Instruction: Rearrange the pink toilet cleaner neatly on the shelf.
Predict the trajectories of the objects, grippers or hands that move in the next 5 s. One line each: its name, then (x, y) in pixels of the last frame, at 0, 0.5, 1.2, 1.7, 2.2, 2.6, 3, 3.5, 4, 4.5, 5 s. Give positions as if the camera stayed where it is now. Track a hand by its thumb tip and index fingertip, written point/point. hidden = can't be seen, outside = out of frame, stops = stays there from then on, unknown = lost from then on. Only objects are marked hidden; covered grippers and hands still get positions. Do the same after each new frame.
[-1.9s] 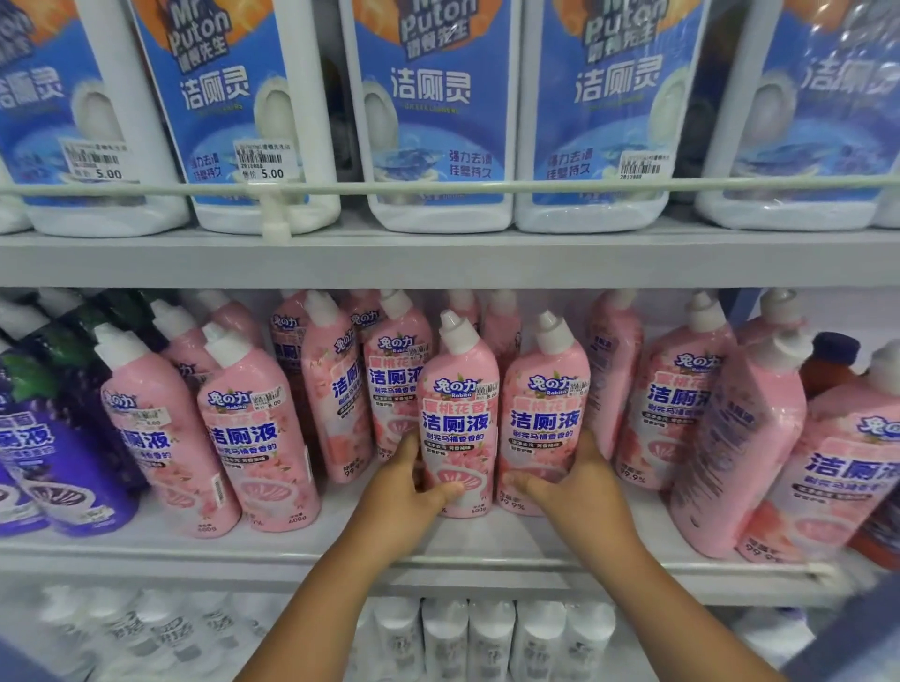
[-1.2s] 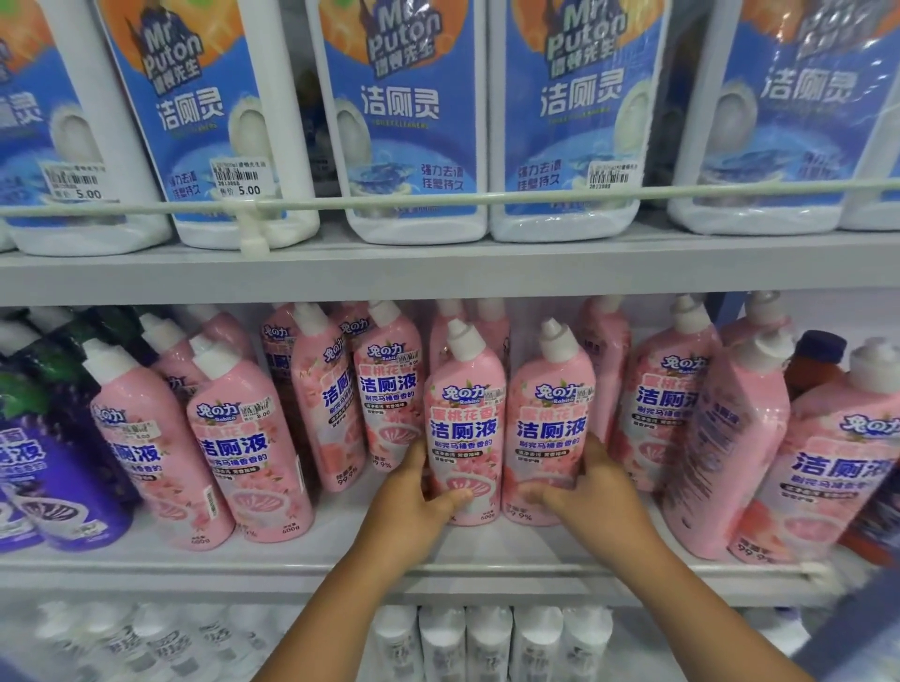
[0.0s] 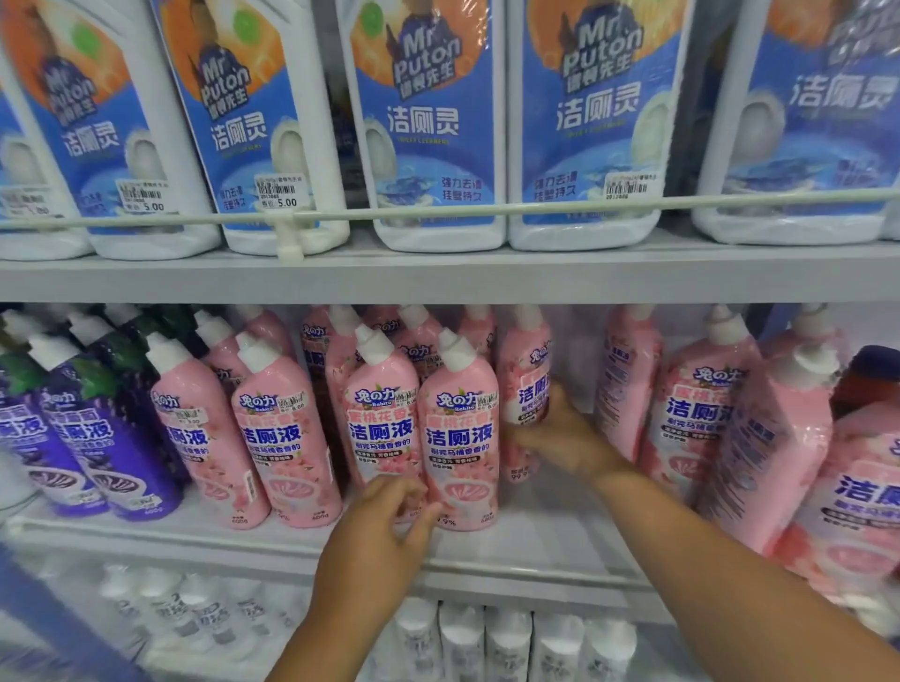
pink toilet cleaner bottle: (460, 436) (460, 432) (552, 430) (574, 425) (574, 425) (574, 425) (574, 425) (543, 391) (516, 394) (516, 360) (520, 357)
pink toilet cleaner bottle: (525, 391) (577, 431) (646, 436) (653, 436) (655, 438) (653, 435) (648, 435) (645, 427) (620, 417) (590, 397) (598, 396)
pink toilet cleaner bottle: (478, 335) (478, 335) (478, 335) (480, 351) (492, 376) (472, 433) (527, 464) (568, 467) (556, 456) (533, 431) (533, 436)
left hand: (439, 510)/(430, 503) (486, 497)/(430, 460) (552, 491)/(524, 450) (498, 367)/(485, 345) (514, 352)/(485, 339) (482, 402)/(464, 358) (518, 443)/(533, 381) (581, 520)/(527, 412) (573, 529)/(497, 402) (553, 498)/(489, 406) (514, 415)/(519, 402)
right hand: (489, 438)/(510, 390) (543, 488)/(567, 433) (610, 493)/(638, 443) (619, 501)/(644, 469) (622, 504)/(644, 472) (624, 501)/(645, 471) (623, 502)/(641, 469) (617, 501)/(629, 461) (595, 492)/(608, 448) (580, 469)/(586, 432) (587, 467)/(592, 433)

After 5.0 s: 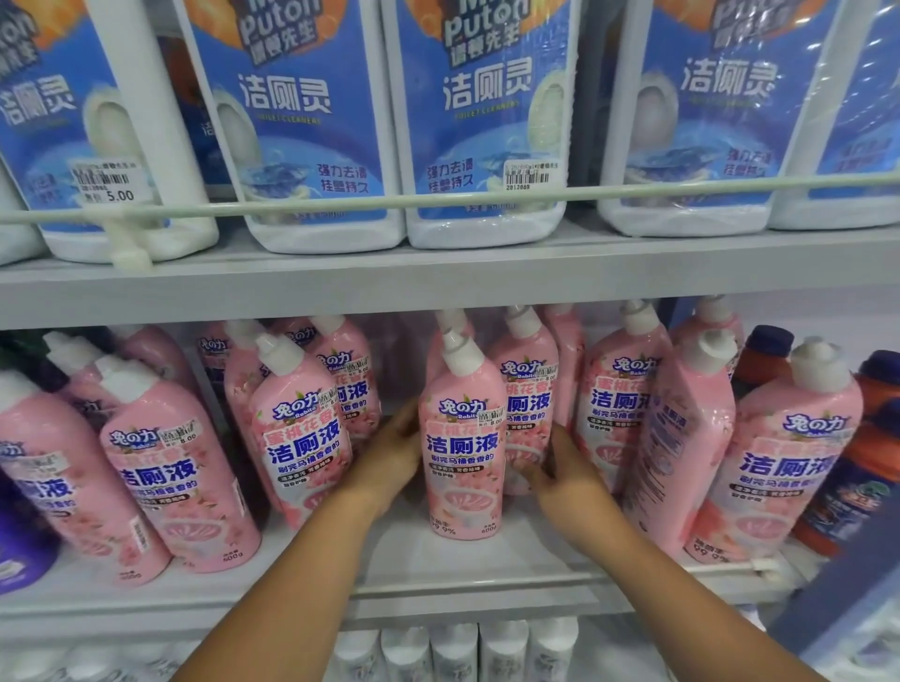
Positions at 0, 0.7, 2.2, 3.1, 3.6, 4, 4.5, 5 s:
pink toilet cleaner bottle: (446, 359) (420, 391) (445, 328) (454, 319) hidden hidden hidden hidden
pink toilet cleaner bottle: (526, 394) (522, 392) (504, 391) (504, 380) (504, 372) stops
pink toilet cleaner bottle: (464, 440) (464, 440) (437, 409) (436, 396) (440, 388) stops
pink toilet cleaner bottle: (682, 442) (682, 442) (682, 442) (682, 442) (682, 442) (664, 432) (551, 434) (522, 415)
left hand: (445, 419)/(450, 405) (399, 408)/(396, 410) (467, 483)/(429, 418) (450, 453)/(420, 454) (450, 444)/(421, 443) (466, 476)/(467, 481) (556, 501)/(535, 486) (463, 481)/(455, 462)
right hand: (521, 464)/(525, 429) (510, 485)/(533, 479) (485, 452)/(520, 409) (498, 447)/(509, 418) (661, 527)/(690, 503) (621, 491)/(666, 493) (548, 516)/(557, 493) (507, 489)/(536, 428)

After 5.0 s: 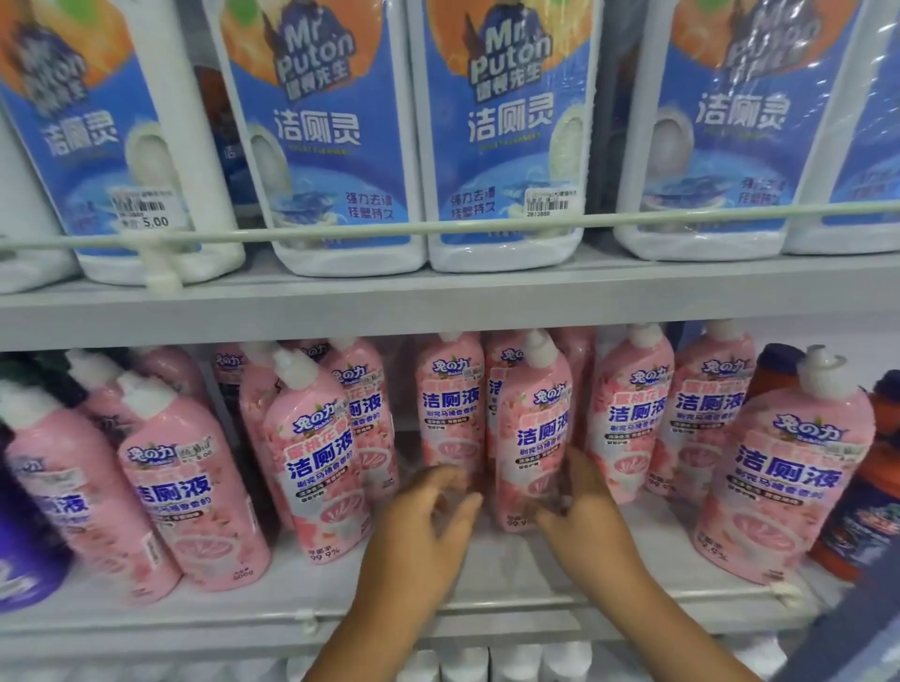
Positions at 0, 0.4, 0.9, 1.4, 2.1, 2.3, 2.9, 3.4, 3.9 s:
pink toilet cleaner bottle: (316, 461) (315, 454) (441, 433) (447, 419) (448, 411) (449, 412) (435, 356) stops
pink toilet cleaner bottle: (533, 433) (526, 416) (526, 413) (523, 408) (514, 394) (515, 391) (575, 380) stops
pink toilet cleaner bottle: (629, 413) (629, 413) (629, 413) (629, 413) (629, 413) (629, 413) (637, 413) (592, 457) (463, 451)
pink toilet cleaner bottle: (785, 471) (785, 471) (785, 471) (785, 471) (785, 471) (785, 471) (785, 471) (714, 465) (533, 419)
left hand: (475, 500)/(466, 480) (350, 498)/(317, 487) (442, 488)/(432, 452) (454, 465)/(441, 442) (449, 468)/(439, 458) (451, 465)/(439, 457) (630, 463)/(602, 423) (579, 508)/(565, 467) (463, 495)/(441, 453)
right hand: (518, 507)/(546, 445) (518, 486)/(554, 443) (520, 481)/(550, 431) (518, 468)/(549, 428) (504, 439)/(533, 418) (504, 434)/(530, 420) (805, 539)/(880, 491) (690, 519)/(710, 482) (528, 466)/(532, 435)

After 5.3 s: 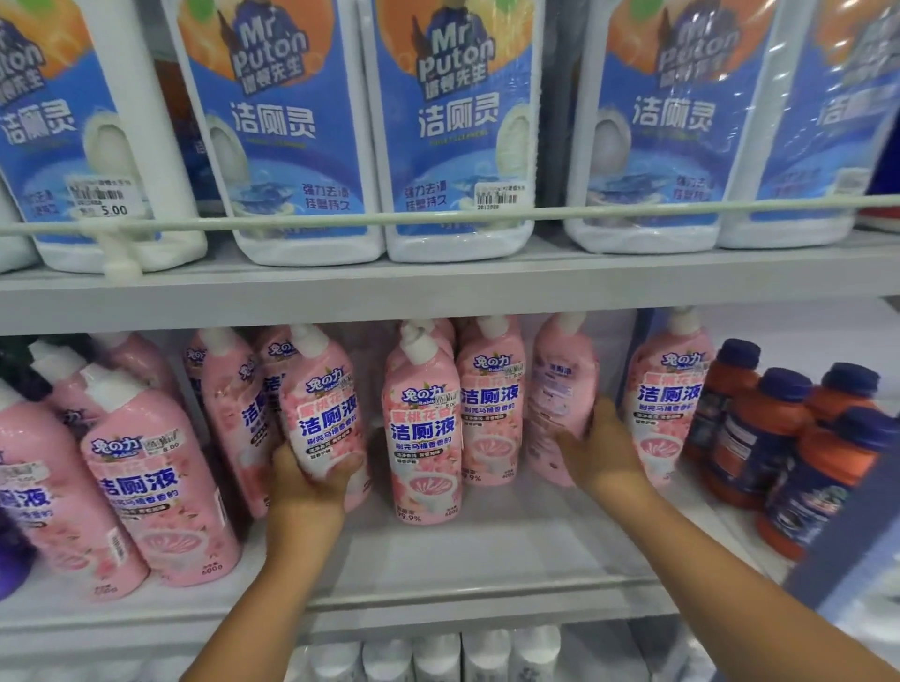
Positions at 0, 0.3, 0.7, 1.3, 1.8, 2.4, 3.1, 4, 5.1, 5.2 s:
pink toilet cleaner bottle: (561, 401) (584, 442) (535, 451) (497, 424) (485, 397) (485, 397) (485, 397) (485, 397) hidden hidden
pink toilet cleaner bottle: (665, 398) (665, 398) (665, 398) (665, 398) (663, 399) (565, 450) (506, 453) (517, 454) stops
pink toilet cleaner bottle: (325, 419) (317, 465) (397, 480) (422, 462) (421, 465) (425, 455) stops
pink toilet cleaner bottle: (59, 496) (59, 496) (59, 496) (59, 496) (59, 496) (59, 496) (37, 493) (50, 512) (149, 489) (149, 486)
pink toilet cleaner bottle: (159, 478) (159, 478) (159, 478) (159, 478) (159, 478) (159, 478) (159, 478) (189, 477) (299, 492) (290, 487)
left hand: (361, 459)/(322, 443) (351, 519)/(322, 487) (418, 552)/(396, 492) (444, 529)/(404, 486) (446, 524)/(409, 490) (207, 529)/(182, 513) (78, 522)/(17, 496) (120, 572)/(87, 523) (218, 547)/(190, 497) (220, 544)/(192, 490)
right hand: (554, 430)/(575, 407) (584, 495)/(586, 440) (515, 537)/(547, 456) (484, 491)/(512, 445) (631, 440)/(694, 405) (535, 513)/(558, 468) (484, 502)/(534, 453) (177, 545)/(202, 484) (284, 562)/(300, 487) (273, 551)/(291, 483)

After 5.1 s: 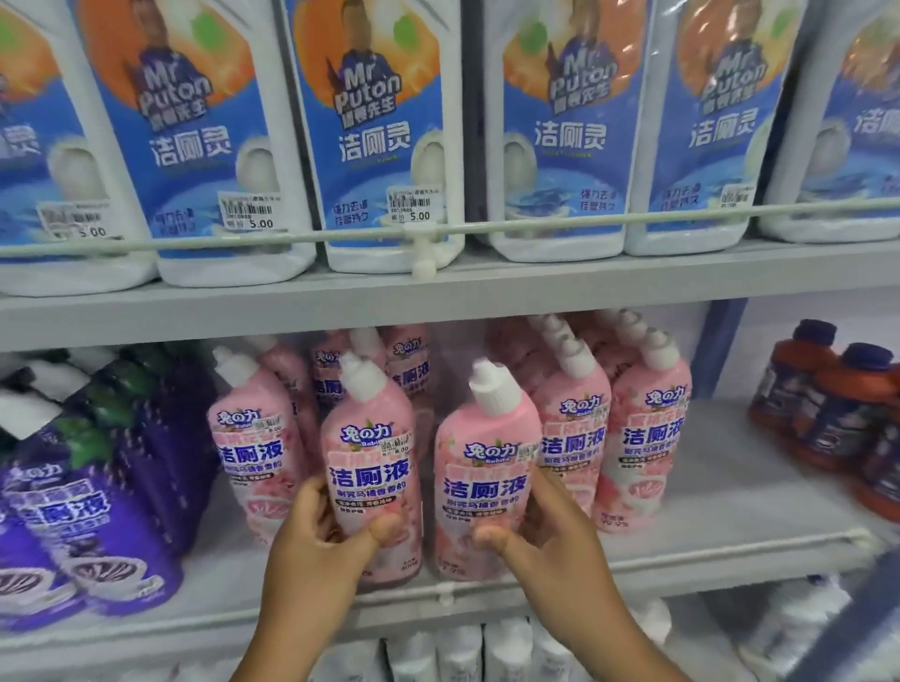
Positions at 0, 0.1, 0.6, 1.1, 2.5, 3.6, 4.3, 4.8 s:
pink toilet cleaner bottle: (371, 474) (365, 472) (364, 475) (373, 384) stops
pink toilet cleaner bottle: (485, 474) (474, 470) (460, 464) (464, 452) (468, 448) (465, 440) stops
pink toilet cleaner bottle: (260, 447) (260, 447) (260, 447) (260, 447) (369, 480) (382, 482) stops
pink toilet cleaner bottle: (287, 377) (287, 377) (287, 377) (287, 377) (287, 377) (276, 433) (282, 426) (282, 420)
pink toilet cleaner bottle: (409, 363) (409, 363) (409, 363) (409, 363) (409, 363) (409, 363) (409, 363) (402, 341)
left hand: (394, 532)/(364, 486) (394, 530)/(359, 481) (401, 526)/(359, 474) (331, 492)/(313, 490) (392, 544)/(361, 489) (301, 355)/(279, 325) (333, 337)/(301, 322) (308, 330)/(252, 299)
right hand: (478, 538)/(485, 469) (464, 530)/(472, 466) (462, 514)/(466, 454) (459, 508)/(477, 461) (458, 517)/(477, 476) (416, 336)/(423, 319) (406, 322)/(403, 342) (408, 347)/(407, 331)

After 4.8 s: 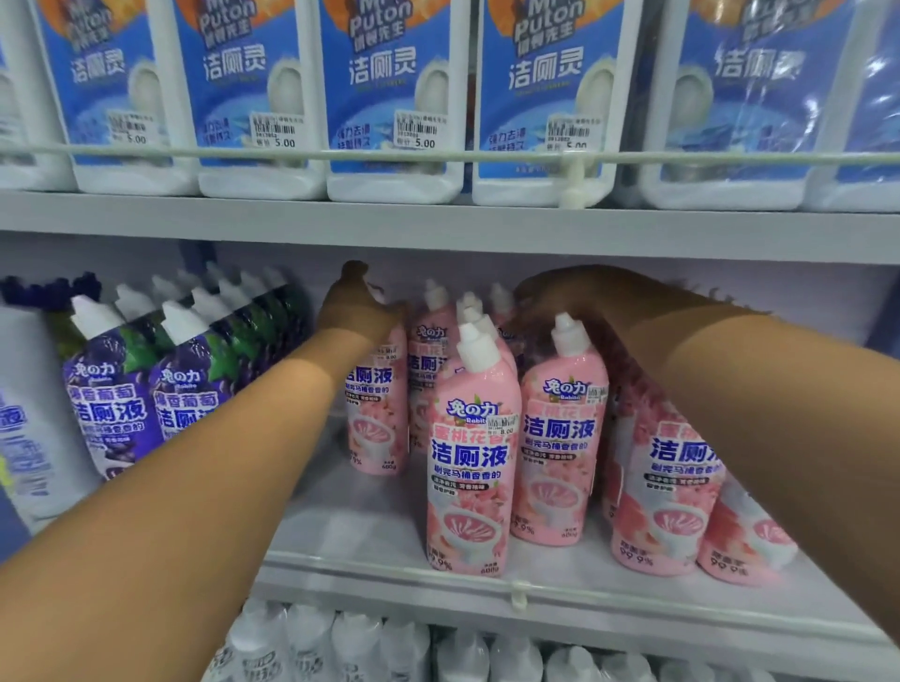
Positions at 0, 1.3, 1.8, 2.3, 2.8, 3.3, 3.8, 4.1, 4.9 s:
pink toilet cleaner bottle: (560, 433) (560, 433) (560, 433) (560, 433) (557, 431) (557, 434) (557, 439) (557, 437) (553, 406)
pink toilet cleaner bottle: (474, 454) (474, 454) (474, 454) (474, 454) (474, 454) (474, 454) (472, 452) (473, 451) (485, 406)
pink toilet cleaner bottle: (377, 387) (328, 392) (332, 390) (319, 334) stops
pink toilet cleaner bottle: (468, 309) (468, 309) (468, 309) (431, 365) (418, 384) (369, 427) stops
pink toilet cleaner bottle: (506, 321) (440, 314) (439, 307) (438, 295) (436, 274) stops
left hand: (415, 302)/(369, 270) (374, 323)/(353, 331) (370, 321)/(321, 296) (449, 311)/(437, 296) (449, 334)/(434, 317) (399, 368)/(358, 333) (489, 526)/(418, 455) (485, 538)/(433, 469) (487, 480)/(453, 432)
right hand: (509, 331)/(510, 317) (444, 326)/(439, 309) unknown

